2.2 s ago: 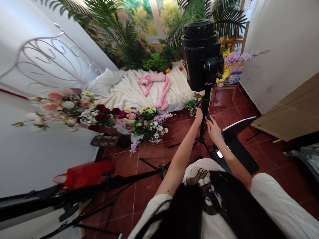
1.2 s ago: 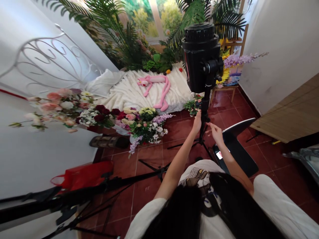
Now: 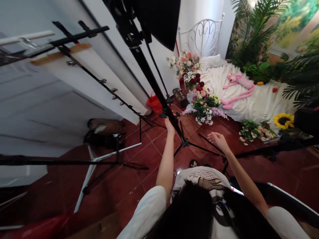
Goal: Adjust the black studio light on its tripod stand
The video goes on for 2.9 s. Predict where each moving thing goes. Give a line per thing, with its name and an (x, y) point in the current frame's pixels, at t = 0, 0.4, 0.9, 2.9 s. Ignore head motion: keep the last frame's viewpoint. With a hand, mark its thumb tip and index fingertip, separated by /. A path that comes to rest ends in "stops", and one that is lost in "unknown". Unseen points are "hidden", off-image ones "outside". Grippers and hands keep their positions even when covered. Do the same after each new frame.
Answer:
black softbox light on tripod stand: (149, 74) (152, 74) (155, 75) (153, 76)
right hand: (211, 132)/(208, 137) (184, 120)/(182, 114) (178, 114)/(176, 113) (171, 121)/(173, 107)

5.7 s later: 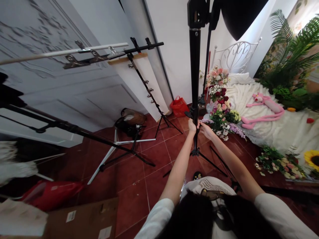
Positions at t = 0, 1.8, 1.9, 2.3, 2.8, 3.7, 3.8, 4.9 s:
black studio light on tripod stand: (302, 196) (302, 196) (302, 196) (302, 196) outside outside outside hidden
black softbox light on tripod stand: (195, 73) (194, 79) (223, 124) stops
left hand: (194, 115)/(198, 124) (202, 144)/(196, 138) (209, 148)/(206, 144) (260, 157)/(260, 158) outside outside/(316, 204) outside/(315, 203) unknown
right hand: (199, 122)/(198, 125) (234, 153)/(236, 156) (246, 157)/(246, 160) (278, 180)/(279, 185) (294, 199)/(297, 203) (309, 203)/(300, 213) (306, 200)/(299, 212) outside

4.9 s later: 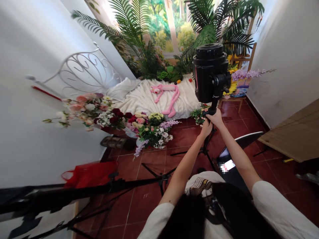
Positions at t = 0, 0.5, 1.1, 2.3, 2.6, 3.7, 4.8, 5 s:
black studio light on tripod stand: (215, 101) (219, 83) (218, 83) (218, 87) (218, 87) (219, 87) (221, 88) (221, 91)
right hand: (205, 114)/(209, 111) (206, 100)/(209, 97) (214, 130)/(217, 128) (215, 125)/(217, 136) (215, 125)/(217, 136) (211, 130)/(214, 134) (212, 127)/(213, 133) (211, 130)/(212, 137)

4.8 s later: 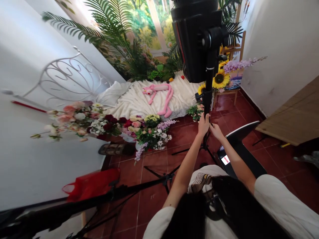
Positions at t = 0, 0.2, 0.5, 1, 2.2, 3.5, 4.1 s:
black studio light on tripod stand: (209, 81) (209, 84) (180, 142) stops
black softbox light on tripod stand: (70, 209) (70, 209) (70, 209) (70, 209) outside outside outside
left hand: (208, 114)/(209, 116) (207, 120)/(206, 117) (189, 156)/(189, 159) (139, 178)/(142, 187) (88, 203)/(106, 189) stops
right hand: (208, 122)/(211, 128) (208, 126)/(209, 133) (199, 135)/(202, 143) (185, 144)/(191, 150) (120, 181)/(110, 177) (118, 179)/(111, 182) (112, 182)/(109, 184)

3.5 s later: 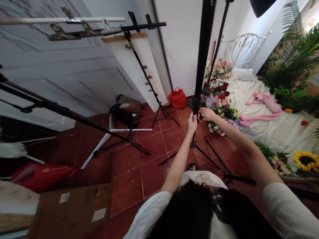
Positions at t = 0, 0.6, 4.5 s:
black softbox light on tripod stand: (201, 63) (201, 64) (196, 75)
right hand: (201, 120)/(198, 116) (199, 117)/(197, 116) (198, 126)/(196, 118)

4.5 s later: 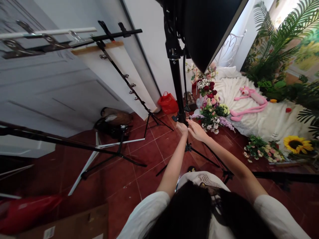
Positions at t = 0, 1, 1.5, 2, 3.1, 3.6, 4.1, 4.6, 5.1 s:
black studio light on tripod stand: (302, 178) (302, 178) (302, 178) (302, 178) (302, 178) (302, 178) (302, 178) (302, 178) outside
black softbox light on tripod stand: (176, 78) (177, 79) (176, 78) (176, 79) (177, 78) (178, 79) (175, 81) (184, 101) (184, 101)
right hand: (188, 128)/(185, 120) (189, 117)/(188, 118) (187, 117)/(188, 118) (186, 117)/(186, 120) (189, 114)/(189, 120) (193, 126)/(192, 128) (243, 170)/(241, 168) (277, 185)/(274, 184) (277, 191)/(276, 189)

